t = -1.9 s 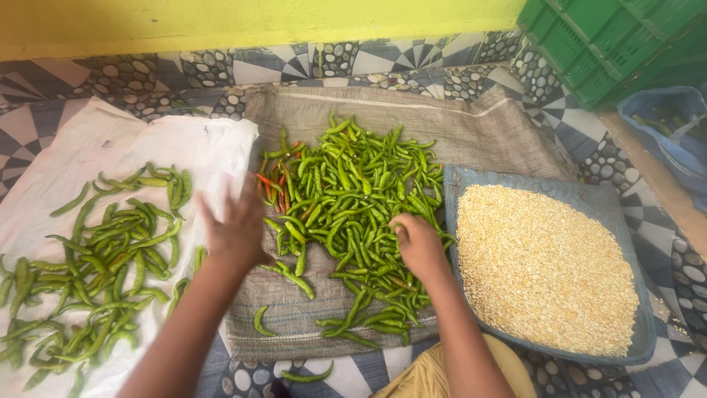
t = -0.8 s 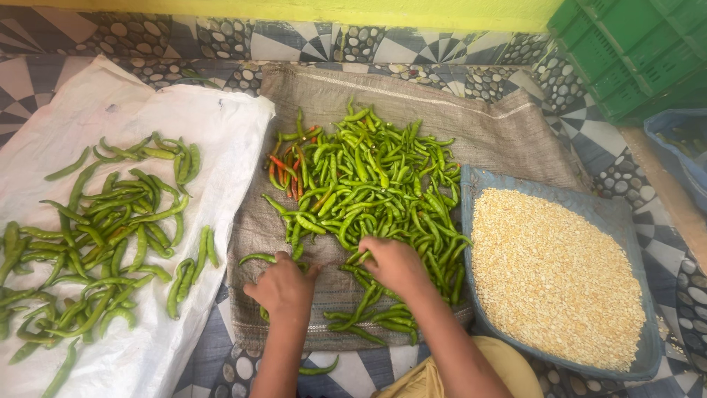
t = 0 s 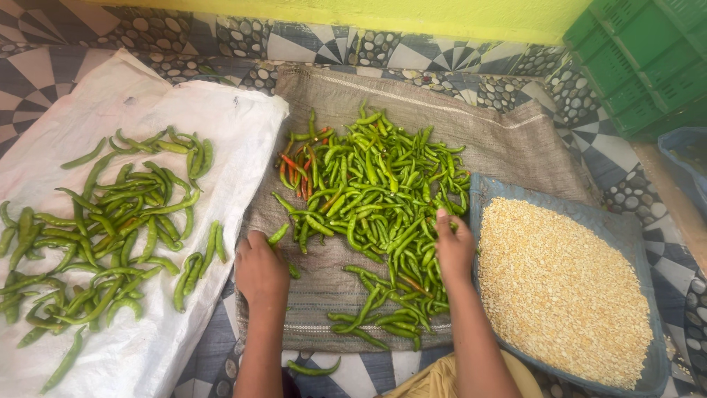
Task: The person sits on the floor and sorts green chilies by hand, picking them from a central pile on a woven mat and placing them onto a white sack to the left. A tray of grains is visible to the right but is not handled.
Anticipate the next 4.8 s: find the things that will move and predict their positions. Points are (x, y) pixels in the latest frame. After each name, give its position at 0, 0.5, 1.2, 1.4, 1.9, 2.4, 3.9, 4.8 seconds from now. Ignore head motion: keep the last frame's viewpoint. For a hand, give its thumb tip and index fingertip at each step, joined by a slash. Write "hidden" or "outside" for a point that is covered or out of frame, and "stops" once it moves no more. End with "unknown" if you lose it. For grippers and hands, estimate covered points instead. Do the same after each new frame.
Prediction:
small bunch of green chilies: (273, 241) (300, 250) (339, 241) (341, 241) (348, 253) (344, 246) hidden hidden
long straight green chili: hidden hidden hidden hidden (373, 255) hidden (206, 217) (206, 217)
left hand: (277, 248)/(264, 243) (298, 266)/(293, 243) (350, 243)/(353, 232) (354, 248)/(358, 235) (363, 261)/(370, 260) (354, 256)/(361, 247) (319, 258)/(304, 249) (339, 259)/(336, 244)
right hand: (439, 213)/(434, 226) (363, 264)/(373, 255) (402, 226)/(392, 212) (400, 225)/(397, 215) (383, 232)/(375, 232) (379, 239)/(372, 230) (339, 267)/(338, 211) (425, 223)/(426, 211)

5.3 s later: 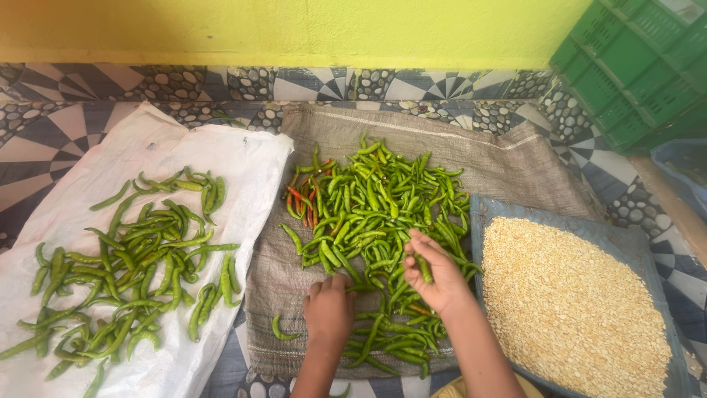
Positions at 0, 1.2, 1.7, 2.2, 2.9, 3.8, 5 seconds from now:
small bunch of green chilies: hidden (299, 274) (313, 279) (318, 279) (326, 289) hidden (329, 271)
left hand: (352, 296)/(345, 285) (286, 255)/(285, 251) (303, 257)/(307, 254) (316, 257)/(306, 253) (326, 263)/(325, 250) (341, 271)/(336, 275) (338, 277)/(328, 278)
right hand: (414, 240)/(411, 231) (371, 250)/(375, 254) (359, 271)/(360, 272) (343, 280)/(347, 269) (353, 261)/(339, 268) (337, 282)/(332, 257) (353, 255)/(340, 274)

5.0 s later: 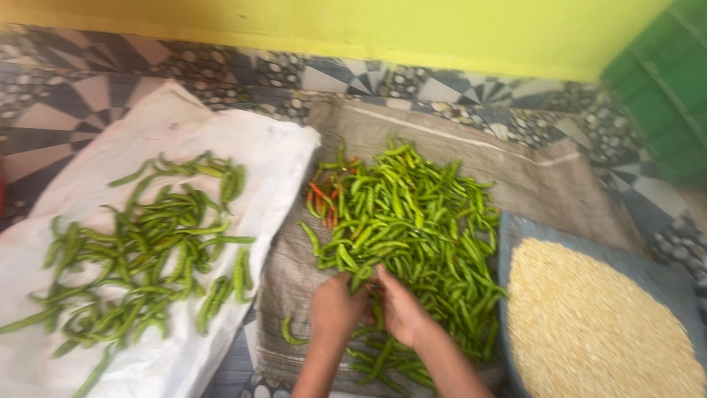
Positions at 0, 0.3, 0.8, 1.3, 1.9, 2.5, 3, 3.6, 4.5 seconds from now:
small bunch of green chilies: (359, 279) (370, 278) (351, 277) (343, 322) (340, 329) (225, 204) hidden hidden hidden
pale bent green chili: hidden hidden (396, 303) (236, 116) (252, 133) (267, 149) stops
long dark green chili: hidden hidden hidden hidden hidden (102, 152) (91, 174) stops
left hand: (369, 287)/(357, 286) (370, 291)/(361, 292) (360, 287)/(353, 281) (348, 322)/(352, 318) (346, 329)/(353, 334) (220, 224)/(198, 191) (114, 272)/(6, 253) (354, 340)/(370, 298) (385, 385)/(387, 331)
right hand: (386, 266)/(368, 283) (388, 271)/(371, 278) (387, 274)/(375, 277) (370, 206)/(378, 171) (345, 254)/(366, 215) (438, 343)/(438, 332) (425, 329)/(428, 315) (393, 291)/(400, 254) (405, 377)/(423, 326)

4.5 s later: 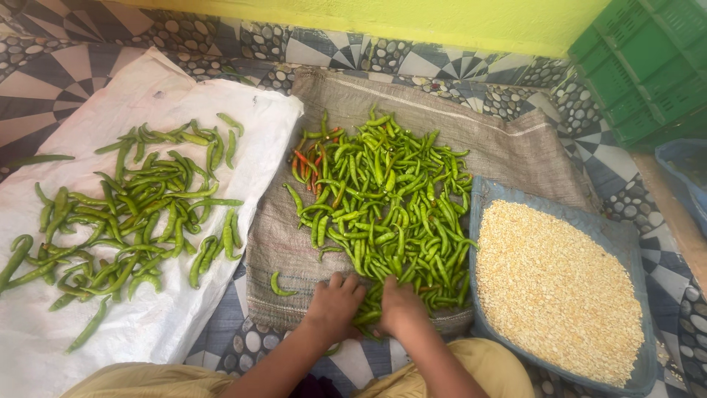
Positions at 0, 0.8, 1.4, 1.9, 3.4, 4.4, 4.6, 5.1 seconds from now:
slender green chili: hidden hidden hidden hidden (363, 273) (247, 200) stops
left hand: (360, 340)/(359, 291) (324, 258)/(325, 243) (306, 242)/(304, 237) (333, 272)/(302, 273) (338, 248)/(344, 250) (329, 246)/(329, 252) (324, 240)/(329, 248) (150, 241)/(146, 246)
right hand: (379, 331)/(393, 285) (298, 356)/(297, 341) (323, 279)/(334, 255) (374, 247)/(367, 231) (360, 236)/(347, 248) (260, 136)/(261, 141) (275, 134)/(290, 119) (435, 267)/(445, 246)

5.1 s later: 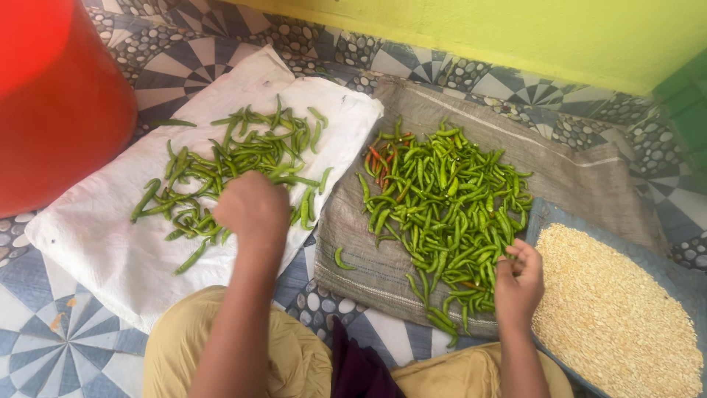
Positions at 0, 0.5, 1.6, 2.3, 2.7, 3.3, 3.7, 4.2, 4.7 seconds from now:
left hand: (270, 195)/(264, 199) (172, 158)/(96, 141) (418, 267)/(432, 254) (421, 246)/(437, 220) (406, 251)/(416, 227) (415, 224)/(401, 232) (411, 224)/(404, 228) (402, 235)/(396, 225) (389, 243)/(375, 241)
right hand: (501, 263)/(513, 245) (467, 265)/(467, 255) (444, 263)/(447, 256) (449, 256)/(455, 245) (475, 241)/(475, 224) (497, 227)/(486, 234) (455, 257)/(463, 258) (477, 243)/(483, 242) (440, 254)/(453, 254)

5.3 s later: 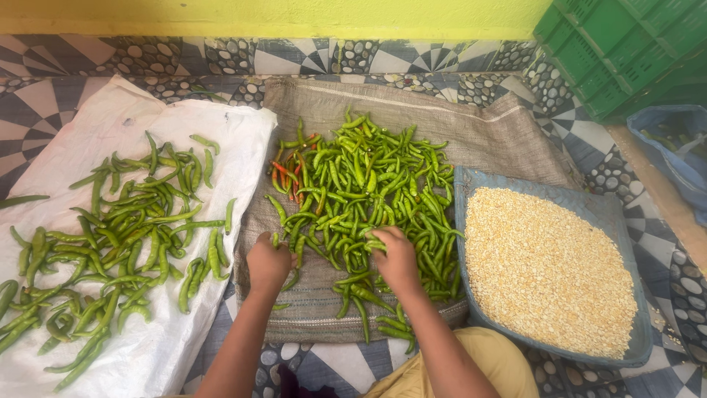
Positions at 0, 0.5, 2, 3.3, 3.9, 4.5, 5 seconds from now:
few long green chilies: (276, 242) (281, 234) (225, 239) outside hidden hidden hidden
large handful of green chilies: hidden hidden hidden hidden (349, 242) (340, 228) (341, 208)
left hand: (281, 247)/(274, 233) (289, 239)/(286, 228) (219, 222)/(221, 238) (277, 307)/(275, 295) (300, 255)/(287, 229) (346, 259)/(292, 222) (329, 228)/(299, 190)
right hand: (374, 249)/(367, 234) (398, 226)/(398, 222) (418, 220)/(408, 212) (356, 273)/(363, 268) (410, 220)/(413, 213) (354, 236)/(375, 213) (365, 219)/(373, 189)

